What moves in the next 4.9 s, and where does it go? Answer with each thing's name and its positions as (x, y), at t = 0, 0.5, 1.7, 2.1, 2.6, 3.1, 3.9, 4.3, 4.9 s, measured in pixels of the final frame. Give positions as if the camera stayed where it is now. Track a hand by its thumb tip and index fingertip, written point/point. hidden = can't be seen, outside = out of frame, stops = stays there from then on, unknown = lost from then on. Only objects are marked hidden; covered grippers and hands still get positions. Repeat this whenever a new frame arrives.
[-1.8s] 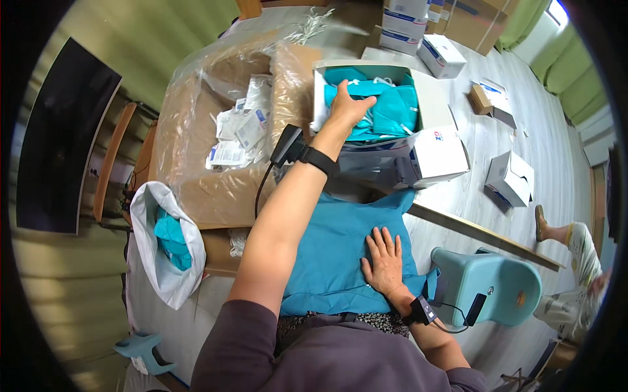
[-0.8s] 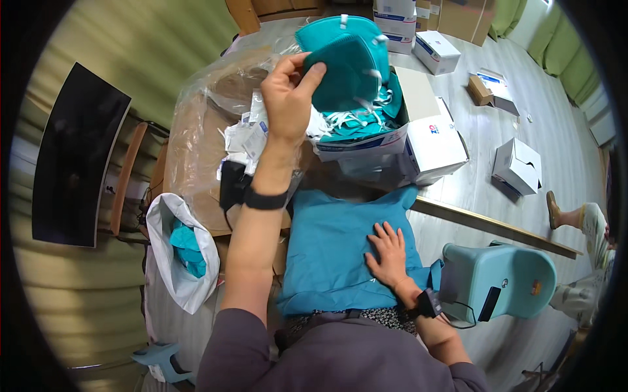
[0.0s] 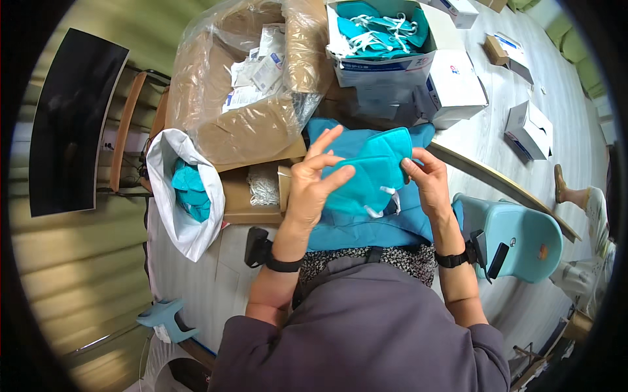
teal folded face mask: (359, 186) (359, 172) (392, 141) (430, 132) hidden hidden (403, 222) (402, 237) (385, 217)
teal folded face mask: (390, 149) (384, 184) (363, 167) stops
left hand: (352, 173)/(350, 165) (349, 153)/(352, 154) (392, 177)/(393, 175) (371, 197)/(374, 217) (376, 169)/(388, 195) (382, 176)/(394, 213) (355, 225)/(338, 246) (381, 196)/(392, 218) (395, 201)/(393, 219)
right hand: (403, 162)/(400, 156) (396, 166)/(396, 153) (405, 159)/(406, 159) (443, 145)/(443, 147) (414, 161)/(422, 134) (394, 185)/(411, 200) (473, 173)/(496, 193) (434, 177)/(458, 199) (384, 264)/(412, 255)

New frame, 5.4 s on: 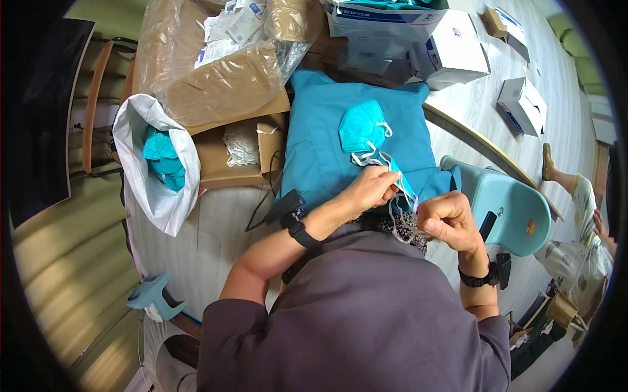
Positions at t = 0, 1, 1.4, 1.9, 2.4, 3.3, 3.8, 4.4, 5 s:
teal folded face mask: (401, 184) (409, 176) (396, 145) (387, 143) (394, 172) (381, 135) (388, 157) (379, 170) (358, 154)
white elastic ear straps: hidden hidden hidden hidden hidden (414, 149) (412, 152) (406, 147) (401, 150)
left hand: (401, 171)/(395, 187) (410, 187)/(395, 194) (384, 159)/(380, 171) (391, 163)/(390, 178) (384, 173)/(386, 187) (340, 132)/(347, 149) (365, 162)/(359, 186) (383, 179)/(372, 182) (362, 163)/(360, 170)
right hand: (423, 222)/(440, 230) (416, 160)/(415, 168) (427, 145)/(420, 143) (384, 177)/(390, 171) (387, 178)/(394, 177) (428, 155)/(438, 139) (380, 168)/(380, 176) (387, 167)/(388, 179) (370, 187)/(378, 186)

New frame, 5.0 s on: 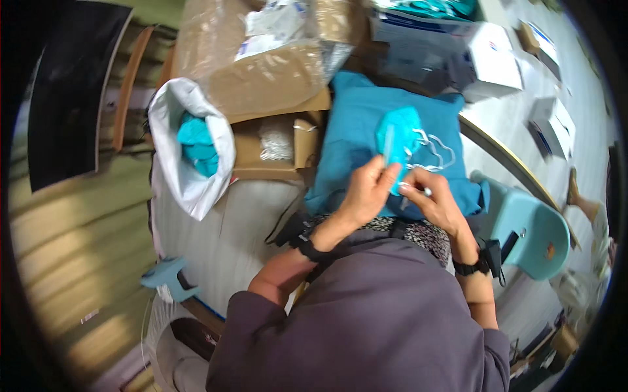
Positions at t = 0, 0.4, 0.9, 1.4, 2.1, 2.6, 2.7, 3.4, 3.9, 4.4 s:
teal folded face mask: (395, 155) (395, 172) (365, 187) (295, 126) (213, 133) (197, 147) stops
teal folded face mask: (400, 127) (400, 127) (400, 127) (400, 127) (400, 127) (400, 127) (400, 127) (391, 106) (418, 113) (445, 114)
left hand: (396, 165)/(393, 173) (401, 182)/(384, 198) (384, 198)/(388, 188) (300, 126)/(309, 125) (221, 137)/(226, 133) (333, 127)/(337, 123) (361, 128)/(361, 123) (368, 107)/(367, 98) (395, 99)/(394, 89) (402, 90)/(392, 80)
right hand: (402, 190)/(409, 191) (418, 165)/(422, 171) (450, 140)/(452, 148) (427, 151)/(429, 160) (439, 155)/(440, 164) (439, 155)/(440, 165) (442, 156)/(442, 165) (446, 171)/(448, 154) (432, 148)/(431, 141) (446, 127)/(425, 127)

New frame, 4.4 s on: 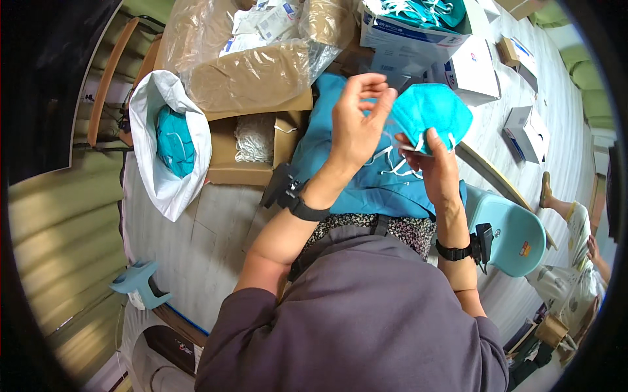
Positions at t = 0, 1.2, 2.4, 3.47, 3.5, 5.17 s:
teal folded face mask: (431, 117) (436, 125) (397, 160) (418, 219) (418, 218) (378, 185)
left hand: (394, 91)/(384, 82) (408, 185)/(401, 192) (389, 152)/(397, 176) (397, 225)/(386, 240) (395, 226)/(385, 241) (301, 116)/(299, 116)
right hand: (433, 128)/(411, 128) (447, 136)/(424, 126) (406, 158)/(411, 170) (473, 199)/(494, 219) (478, 199)/(497, 220) (404, 179)/(421, 190)

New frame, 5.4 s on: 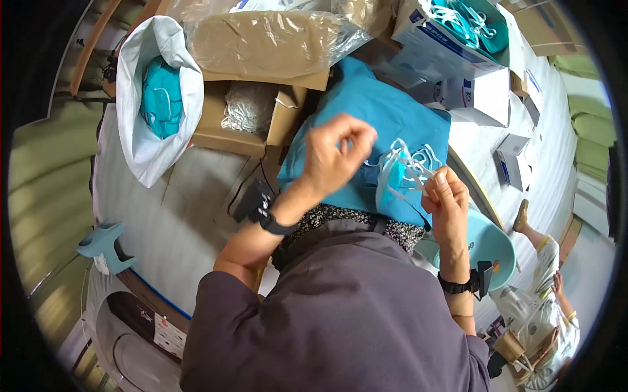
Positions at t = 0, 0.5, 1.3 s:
left hand: (370, 134)/(369, 134) (405, 177)/(412, 170) (404, 148)/(410, 169)
right hand: (440, 172)/(436, 190) (419, 179)/(416, 171) (416, 189)/(416, 184)

